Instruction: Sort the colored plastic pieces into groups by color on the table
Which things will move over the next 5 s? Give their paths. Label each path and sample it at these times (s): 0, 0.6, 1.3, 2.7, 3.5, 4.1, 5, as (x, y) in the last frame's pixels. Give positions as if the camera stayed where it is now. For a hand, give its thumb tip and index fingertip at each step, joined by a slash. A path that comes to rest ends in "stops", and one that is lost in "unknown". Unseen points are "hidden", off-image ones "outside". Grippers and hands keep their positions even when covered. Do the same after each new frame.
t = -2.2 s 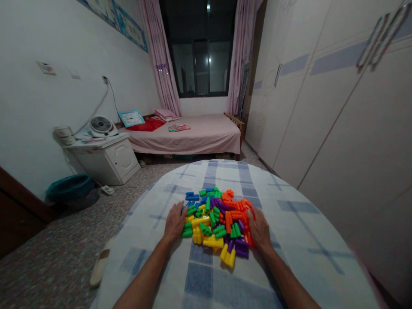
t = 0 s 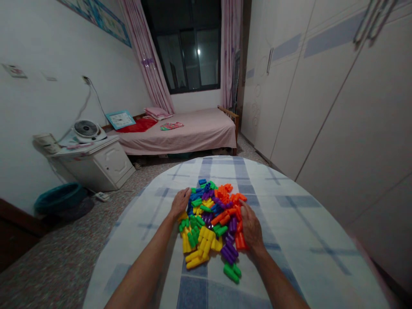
pile of colored plastic pieces: (212, 223) (213, 233) (214, 228) (212, 221) (214, 225) (213, 217) (214, 220)
right hand: (243, 208)/(238, 201) (243, 208)/(238, 201) (241, 208)/(237, 202) (240, 208)/(234, 201) (238, 208)/(233, 201) (251, 205)/(243, 199) (245, 206)/(237, 201)

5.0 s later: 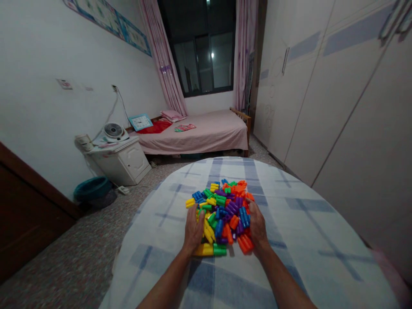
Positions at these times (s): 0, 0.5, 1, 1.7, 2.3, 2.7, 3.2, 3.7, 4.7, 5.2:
left hand: (200, 213)/(198, 205) (177, 201)/(181, 198) (180, 201)/(185, 198) (181, 201)/(185, 198) (181, 201)/(186, 199) (184, 204)/(187, 203) outside outside outside outside

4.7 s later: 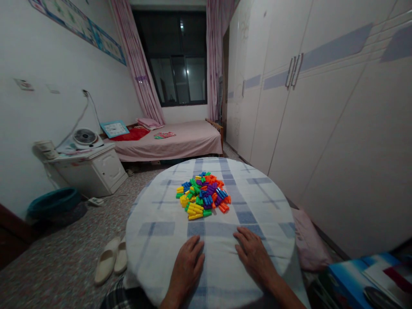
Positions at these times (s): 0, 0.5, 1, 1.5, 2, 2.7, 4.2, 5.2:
left hand: (202, 255)/(205, 243) (202, 255)/(204, 243) (202, 255)/(204, 242) (202, 255)/(204, 243) (202, 255)/(204, 242) (202, 255)/(204, 242) (196, 242)/(198, 232) (200, 216)/(199, 205)
right hand: (239, 246)/(234, 235) (239, 246)/(234, 235) (239, 245)/(234, 235) (239, 246)/(234, 236) (239, 245)/(234, 235) (239, 245)/(234, 235) (240, 226)/(235, 218) (221, 202)/(219, 197)

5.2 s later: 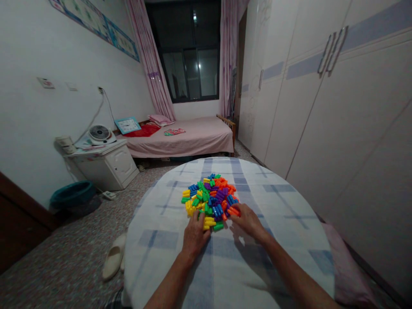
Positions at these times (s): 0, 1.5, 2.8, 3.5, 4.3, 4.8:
yellow plastic pieces: (207, 222) (198, 212) (210, 193) (210, 193) (210, 193) hidden
left hand: (207, 229)/(206, 215) (199, 215)/(196, 207) (218, 235)/(217, 227) (221, 236)/(222, 216) (216, 225)/(222, 216) (215, 187)/(215, 179)
right hand: (232, 214)/(230, 207) (245, 202)/(242, 199) stops

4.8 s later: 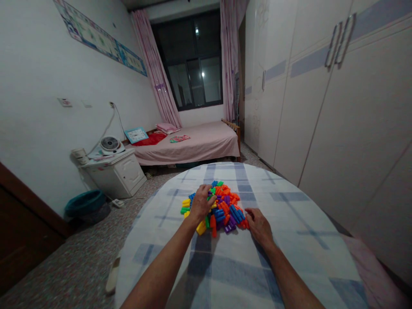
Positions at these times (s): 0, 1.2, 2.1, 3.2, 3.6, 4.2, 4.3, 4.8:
pile of colored plastic pieces: (216, 209) (208, 210) (207, 209) (210, 212) (210, 206) (209, 206) (208, 204) (210, 209)
blue plastic piece: hidden hidden (226, 271) (226, 271) (226, 271) (216, 239) (214, 235) (211, 236)
left hand: (214, 197)/(214, 188) (182, 207)/(185, 203) (191, 207)/(192, 203) (219, 266)/(212, 227) (219, 234)/(214, 210) (216, 232)/(219, 225) (210, 221)/(212, 214) (178, 198)/(181, 196)
right hand: (248, 214)/(244, 211) (233, 215)/(236, 204) unknown

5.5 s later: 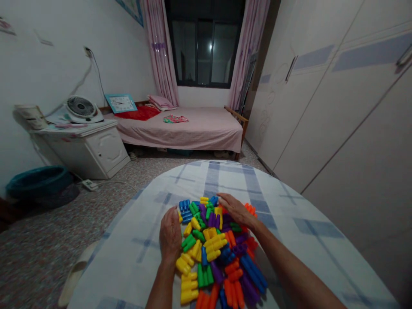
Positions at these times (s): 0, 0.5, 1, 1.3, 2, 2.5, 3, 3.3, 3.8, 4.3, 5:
orange plastic piece: (250, 209) (253, 211) (273, 214) (283, 213) stops
orange plastic piece: hidden (245, 221) (245, 221) (243, 219) (260, 208) (272, 212) (272, 212) (272, 212) (272, 212) hidden hidden
orange plastic piece: hidden (250, 201) (250, 201) (250, 201) (250, 201) (250, 201) (240, 195) (257, 201) (265, 205) stops
orange plastic piece: hidden (224, 206) (224, 206) (224, 206) (224, 206) (224, 206) (224, 206) (224, 206) (224, 206) (252, 212) (260, 223)
right hand: (222, 199)/(218, 195) (255, 224)/(248, 207) (266, 214)/(265, 204) (245, 216)/(240, 207) (256, 213)/(252, 203) (250, 214)/(247, 205) (238, 204)/(233, 196) (256, 207)/(251, 202) (224, 209)/(218, 204) (256, 215)/(252, 210) (261, 218)/(255, 211)

